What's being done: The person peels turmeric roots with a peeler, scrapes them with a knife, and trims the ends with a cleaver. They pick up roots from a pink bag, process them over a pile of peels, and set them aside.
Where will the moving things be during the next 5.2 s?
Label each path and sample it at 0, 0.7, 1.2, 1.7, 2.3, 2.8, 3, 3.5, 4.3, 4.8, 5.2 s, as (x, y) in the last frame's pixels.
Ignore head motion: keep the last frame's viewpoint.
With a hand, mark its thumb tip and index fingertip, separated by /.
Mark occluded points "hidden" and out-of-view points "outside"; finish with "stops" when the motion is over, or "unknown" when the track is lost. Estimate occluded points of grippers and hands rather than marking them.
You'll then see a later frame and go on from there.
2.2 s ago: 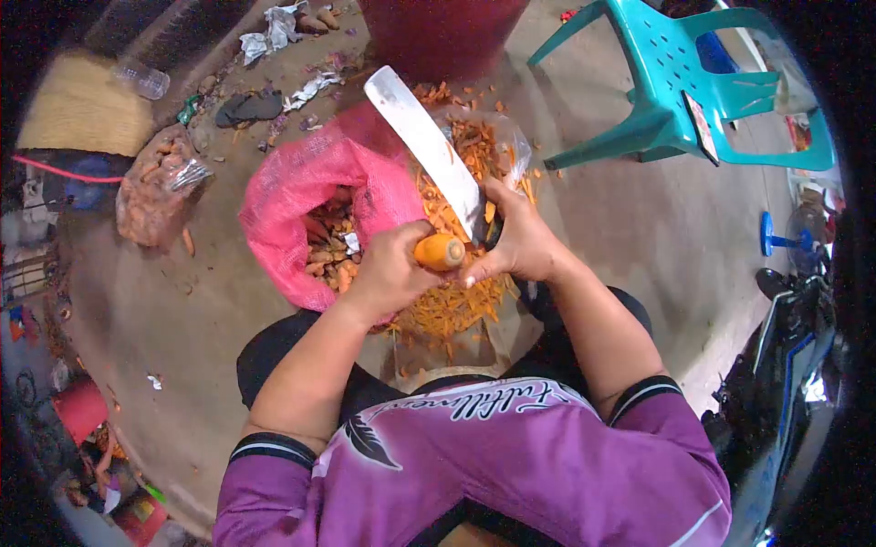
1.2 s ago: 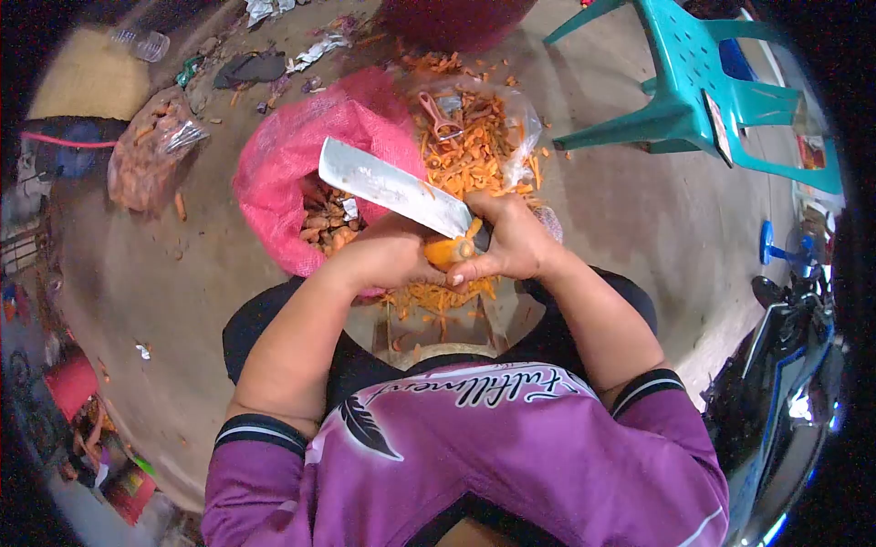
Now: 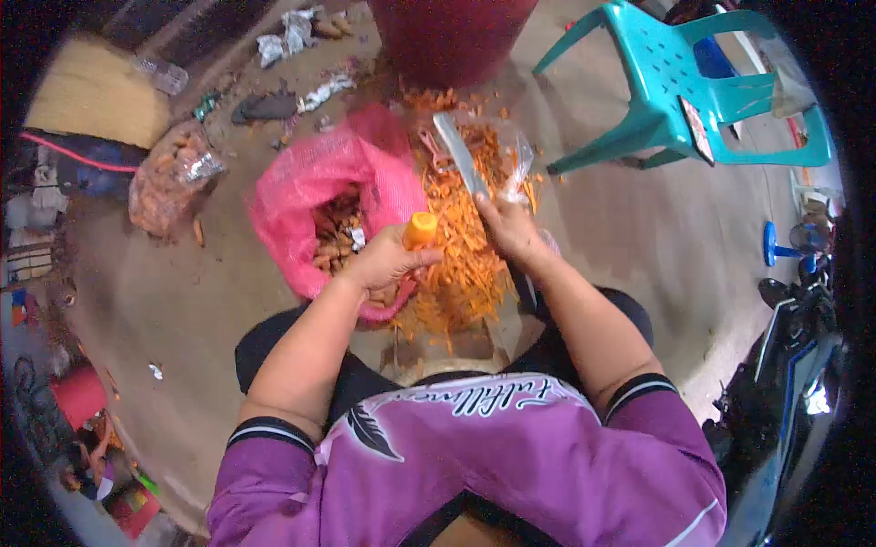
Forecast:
large knife with black handle: (469, 171) (472, 191) (463, 193) (472, 217) stops
pink peeler: (435, 152) (435, 152) (435, 152) (432, 145) (437, 172) (489, 154) (510, 182) (468, 167) (489, 144) (507, 138) (502, 139)
large orange root with thin tail: hidden hidden hidden hidden hidden (340, 202) (348, 198) (408, 197) (420, 199) (426, 200) (435, 204)
left hand: (441, 248)/(432, 246) (350, 172)/(357, 177) (282, 226)/(278, 234) (314, 211)/(308, 210) (313, 219)/(303, 215) (341, 214)/(349, 204) (336, 195)/(365, 189) (388, 175)/(426, 176) (407, 179)/(441, 191) (405, 177)/(435, 188) (413, 177)/(449, 193)
right hand: (478, 198)/(485, 228) (480, 221)/(494, 219) (464, 225)/(468, 217) (433, 175)/(434, 159) (433, 180)/(445, 184) (469, 159)/(469, 166) (508, 156)/(498, 169) (449, 152)/(453, 171) (474, 141)/(480, 152) (485, 134)/(489, 144) (486, 130)/(494, 141)

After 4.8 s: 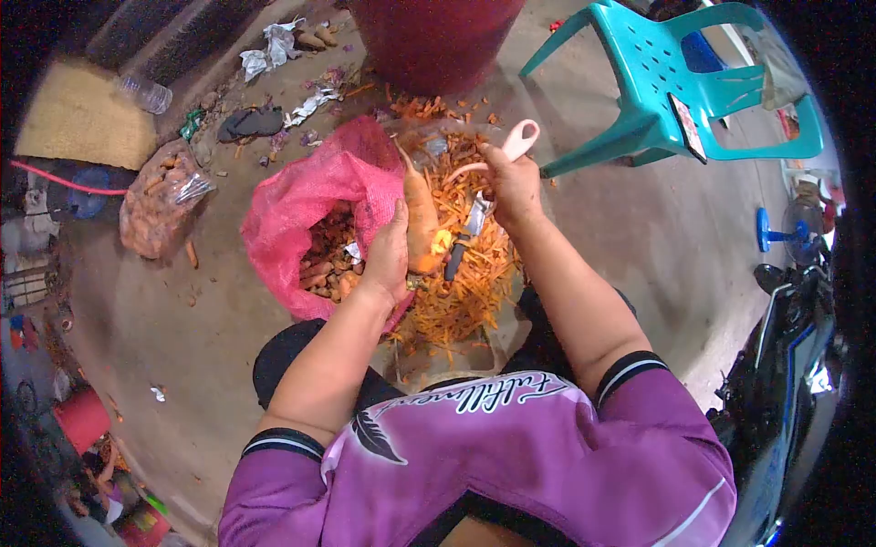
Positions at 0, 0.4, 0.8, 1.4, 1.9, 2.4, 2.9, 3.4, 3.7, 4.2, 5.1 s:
large knife with black handle: (475, 222) (475, 222) (475, 222) (475, 222) (475, 222) (475, 222) (478, 205) (467, 208) (451, 161) (394, 223) (422, 175)
pink peeler: (501, 156) (497, 159) (479, 179) (484, 170) (481, 169) (478, 173) (438, 204) stops
large orange root with thin tail: (422, 223) (430, 227) (439, 205) (444, 236) (443, 236) (443, 233) (378, 210) (364, 209) (392, 212) (414, 213) (424, 240)
left hand: (398, 201)/(429, 210) (407, 202)/(445, 214) (459, 250)/(450, 201) (470, 256)/(458, 207) (465, 253)/(450, 215) (462, 253)/(449, 219) (408, 251)/(385, 216) (392, 252)/(370, 206) (405, 262)/(388, 222) (416, 266)/(409, 237) (440, 270)/(428, 234)
right hand: (478, 151)/(482, 161) (479, 147)/(487, 158) (467, 159)/(466, 180) (462, 165)/(468, 177) (454, 174)/(458, 183) (465, 161)/(472, 178) (449, 243)/(462, 227) (462, 216)/(461, 222) (449, 224)/(454, 222) (446, 256)/(461, 251) (443, 250)/(467, 227)

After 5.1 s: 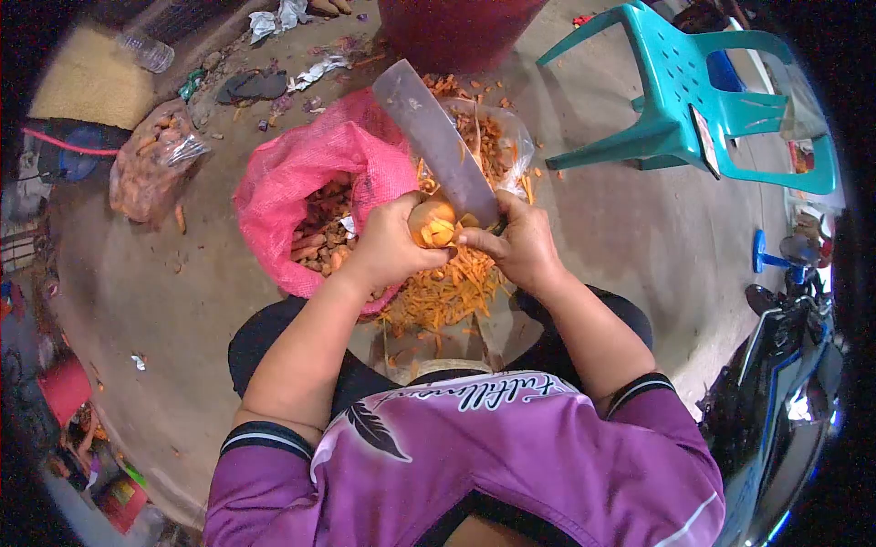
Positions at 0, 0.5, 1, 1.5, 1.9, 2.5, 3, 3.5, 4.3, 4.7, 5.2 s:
large knife with black handle: (441, 150) (423, 180) (429, 159) (442, 152) (422, 179) (422, 169) (399, 208) (411, 182) (503, 137) (437, 151) (489, 137)
large orange root with thin tail: (435, 222) (437, 237) (433, 221) (435, 218) (444, 226) (422, 195) (427, 176) (432, 170) (447, 179) (444, 196) (448, 192)
left hand: (451, 256)/(441, 215) (464, 277)/(450, 223) (465, 254)/(441, 202) (465, 260)/(447, 191) (467, 269)/(449, 201) (458, 242)/(440, 185) (462, 213)/(444, 197) (470, 215)/(455, 191) (467, 230)/(451, 182) (467, 236)/(447, 192) (470, 244)/(450, 199)
right hand: (458, 235)/(483, 212) (448, 257)/(473, 231) (454, 232)/(475, 213) (457, 244)/(492, 215) (453, 253)/(484, 227) (466, 227)/(485, 219) (481, 246)/(475, 224) (482, 234)/(480, 212) (492, 183)/(494, 180) (476, 217)/(492, 212) (476, 210)/(486, 201)

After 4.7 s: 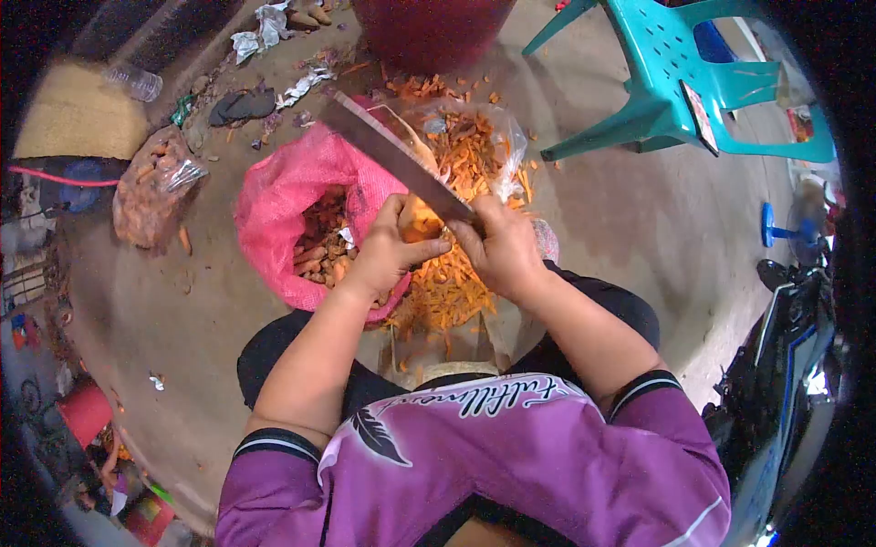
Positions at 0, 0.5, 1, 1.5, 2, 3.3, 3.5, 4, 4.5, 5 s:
large knife with black handle: (404, 164) (459, 142) (433, 156) (416, 170) (424, 154) (452, 139) stops
pink peeler: hidden hidden hidden hidden hidden (434, 182) (435, 183) (481, 146) (463, 166) (519, 124)
large orange root with thin tail: (423, 205) (427, 200) (425, 220) (415, 228) (411, 223) (332, 218) (333, 220) (375, 217) (428, 205) (437, 224)
left hand: (448, 243)/(427, 200) (453, 251)/(431, 207) (464, 263)/(431, 192) (438, 237)/(435, 212) (395, 202)/(424, 207) (314, 215)/(334, 209) (315, 217)/(335, 207) (380, 240)/(385, 208) (445, 270)/(439, 211) (444, 273)/(447, 238)
right hand: (455, 224)/(472, 217) (455, 216)/(468, 205) (435, 247)/(469, 210) (432, 226)/(453, 227) (426, 252)/(464, 210) (422, 197)/(436, 200) (428, 199)/(442, 198) (479, 153)/(475, 148) (446, 167)/(451, 172) (501, 116)/(503, 129)

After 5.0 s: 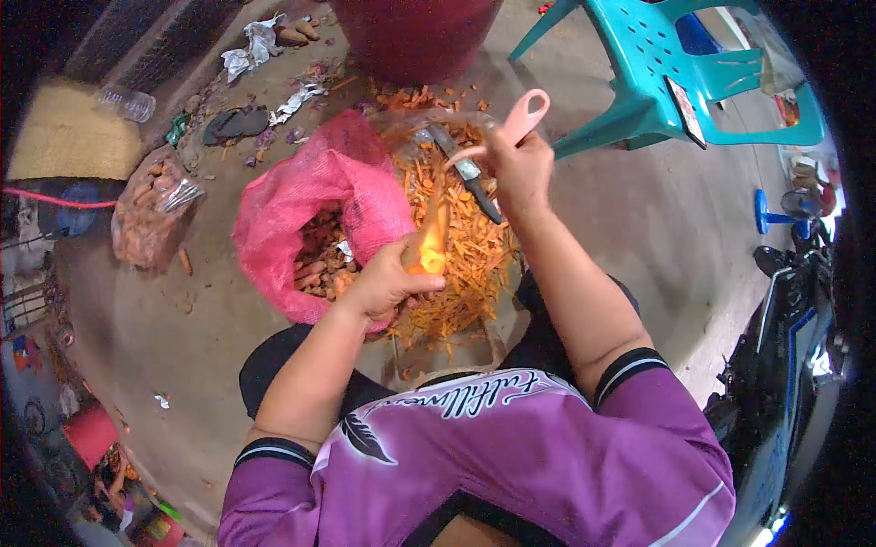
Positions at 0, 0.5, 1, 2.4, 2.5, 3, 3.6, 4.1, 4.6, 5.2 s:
pink peeler: (505, 134) (481, 162) (476, 160) (457, 174) (486, 151) (455, 178) (462, 171) (440, 195) (440, 194) (432, 205)
large orange root with thin tail: (431, 235) (427, 253) (433, 252) (416, 243) (429, 255) (419, 255) (412, 251) (410, 256) (409, 269) (406, 266)
left hand: (441, 282)/(442, 248) (423, 296)/(444, 262) (447, 291)/(438, 242) (404, 224)/(433, 237) (411, 231)/(437, 246) (405, 225)/(432, 232) (401, 230)/(428, 231) (402, 227)/(430, 234) (405, 230)/(432, 237) (399, 227)/(426, 230)
right hand: (487, 128)/(490, 140) (470, 148)/(474, 157) (458, 160)/(464, 163) (450, 170)/(456, 182) (464, 157)/(465, 167) (437, 184)/(441, 189) (443, 172)/(448, 181) (428, 196)/(430, 203) (432, 186)/(443, 191) (416, 211)/(419, 213)

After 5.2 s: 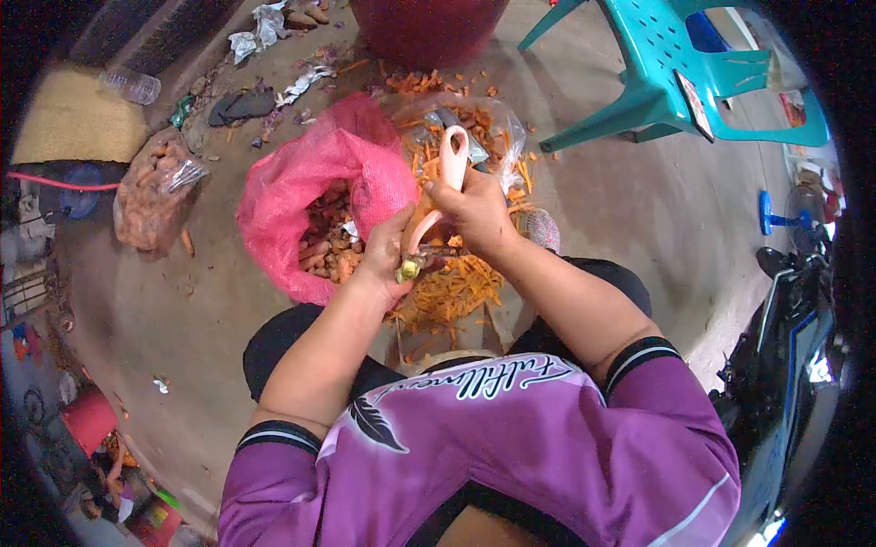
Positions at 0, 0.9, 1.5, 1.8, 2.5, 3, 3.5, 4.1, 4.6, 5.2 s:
pink peeler: (446, 178) (499, 130) (475, 143) (494, 132) (492, 130) (496, 133) (499, 134) (498, 132) (504, 131) (456, 154)
right hand: (430, 183)/(433, 186) (480, 130)/(482, 140) (456, 142)/(460, 151) (476, 132)/(481, 138) (472, 131)/(475, 137) (478, 131)/(482, 139) (483, 128)/(484, 135) (480, 128)/(482, 138) (484, 126)/(486, 132) (440, 157)/(445, 166)

